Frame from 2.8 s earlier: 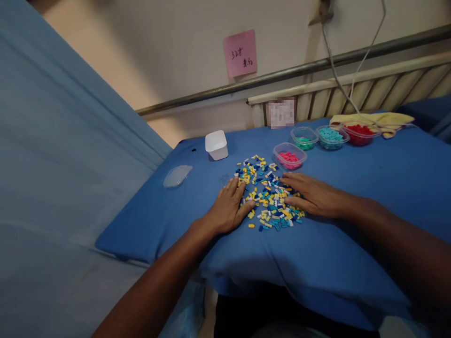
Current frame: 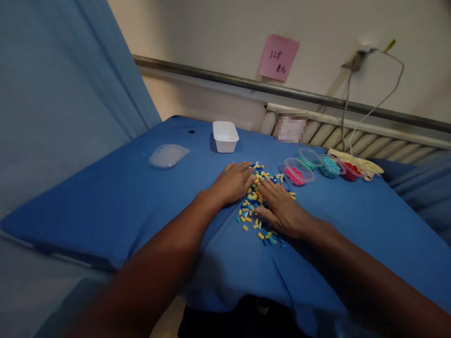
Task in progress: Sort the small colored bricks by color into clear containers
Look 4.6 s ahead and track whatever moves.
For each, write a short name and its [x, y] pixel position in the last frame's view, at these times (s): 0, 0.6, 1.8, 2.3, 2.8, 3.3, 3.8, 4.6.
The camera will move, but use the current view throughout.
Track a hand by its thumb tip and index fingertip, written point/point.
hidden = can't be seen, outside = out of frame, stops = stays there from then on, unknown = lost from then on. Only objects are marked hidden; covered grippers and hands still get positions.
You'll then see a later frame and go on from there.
pile of small mixed-color bricks: [262, 204] [262, 203] [267, 207] [262, 183] [262, 183] [268, 206] [266, 201] [255, 194]
clear plastic container: [168, 155] [168, 155] [168, 155] [164, 162] [217, 146] [309, 185] stops
left hand: [255, 178]/[256, 173] [255, 172]/[257, 169] [247, 172]/[249, 177] [250, 176]/[251, 172] [247, 174]/[249, 171] [262, 190]/[261, 183] [252, 168]/[252, 170] [241, 160]/[243, 168]
right hand: [253, 212]/[252, 186] [280, 219]/[270, 197] [260, 159]/[260, 153] [161, 175]/[162, 172] [230, 157]/[227, 156] [322, 199]/[315, 194] [288, 226]/[289, 232] [261, 199]/[258, 180]

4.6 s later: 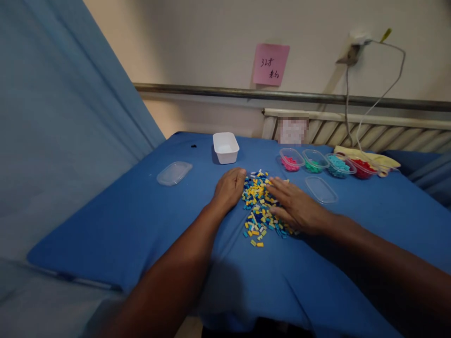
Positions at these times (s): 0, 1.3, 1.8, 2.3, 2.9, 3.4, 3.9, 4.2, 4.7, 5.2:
pile of small mixed-color bricks: [261, 204] [265, 209] [272, 199] [276, 206] [272, 198] [275, 198] [273, 203] [275, 207] [276, 207] [278, 211]
left hand: [243, 171]/[247, 178] [271, 203]/[267, 188] [280, 229]/[276, 206] [291, 208]/[279, 189] [310, 227]/[291, 199] [309, 239]/[290, 206] [310, 224]/[291, 197] [299, 216]/[289, 195] [297, 218]/[281, 194] [281, 182]/[270, 174]
right hand: [268, 209]/[263, 188] [273, 219]/[264, 196] [292, 262]/[275, 220] [310, 210]/[299, 197] [316, 201]/[309, 197] [306, 219]/[288, 209] [308, 220]/[292, 214] [312, 215]/[300, 211] [310, 217]/[302, 216] [313, 211]/[302, 206]

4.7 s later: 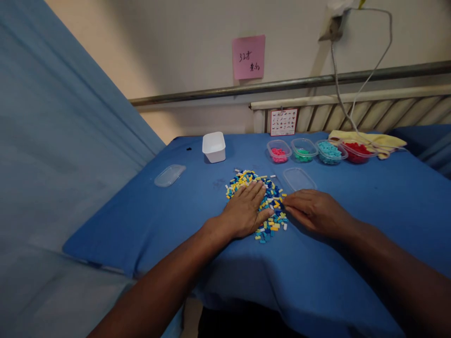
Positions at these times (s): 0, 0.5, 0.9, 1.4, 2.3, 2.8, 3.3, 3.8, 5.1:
left hand: [275, 212]/[266, 189] [256, 178]/[253, 169] [276, 204]/[267, 184] [272, 201]/[266, 183] [295, 234]/[279, 201] [266, 193]/[253, 178] [269, 193]/[257, 177] [278, 210]/[270, 189] [273, 198]/[263, 177]
right hand: [288, 210]/[283, 209] [292, 204]/[283, 199] [297, 198]/[294, 187] [285, 229]/[275, 230] [291, 223]/[288, 226] [289, 216]/[282, 215] [288, 212]/[281, 208] [288, 211]/[280, 207] [302, 190]/[299, 185]

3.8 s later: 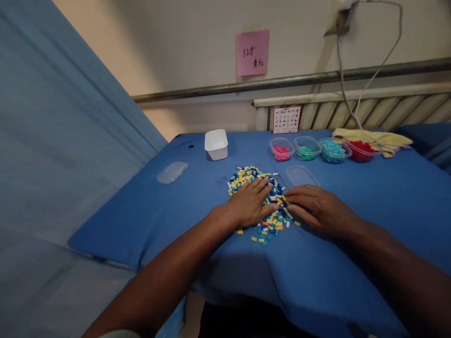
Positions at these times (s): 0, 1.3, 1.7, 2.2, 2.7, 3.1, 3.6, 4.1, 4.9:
left hand: [281, 207]/[272, 186] [276, 195]/[265, 174] [274, 178]/[266, 165] [227, 153]/[232, 164] [230, 152]/[234, 164] stops
right hand: [290, 209]/[282, 204] [304, 188]/[302, 183] [300, 192]/[296, 187] [297, 195]/[289, 192] [284, 189]/[278, 190] [290, 191]/[283, 189] [283, 186]/[280, 185] [281, 187]/[280, 186] [284, 189]/[280, 185]

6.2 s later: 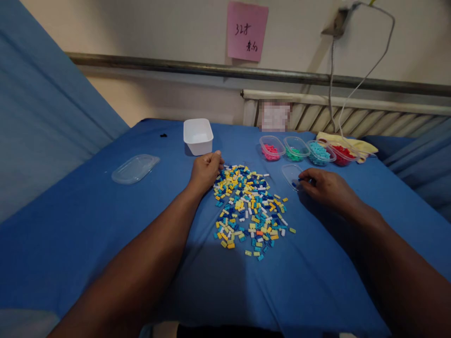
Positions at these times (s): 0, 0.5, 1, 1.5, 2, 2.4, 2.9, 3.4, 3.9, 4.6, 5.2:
small dark blue bricks: hidden hidden hidden hidden hidden [264, 200] [264, 199] [298, 179] stops
right hand: [304, 183]/[299, 179] [279, 193]/[274, 194] [273, 197]/[269, 201] [277, 198]/[267, 200] [270, 200]/[263, 201] [270, 201]/[262, 201] [266, 199]/[263, 201] [303, 178]/[299, 177] [293, 192]/[287, 192] [287, 212]/[279, 211] [286, 210]/[280, 212]

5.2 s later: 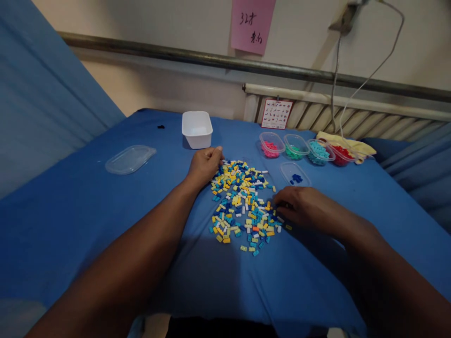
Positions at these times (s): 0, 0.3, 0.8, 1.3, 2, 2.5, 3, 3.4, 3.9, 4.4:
small dark blue bricks: [274, 206] [303, 179] [301, 184] [301, 184] [301, 184] [301, 184] [301, 184] [301, 184] hidden hidden
right hand: [283, 207]/[277, 209] [307, 183]/[303, 180] [274, 218]/[267, 219] [277, 216]/[269, 218] [290, 181]/[284, 177] [271, 208]/[265, 210] [265, 206]/[261, 210] [269, 208]/[264, 210] [283, 185]/[278, 183] [281, 185]/[275, 180]

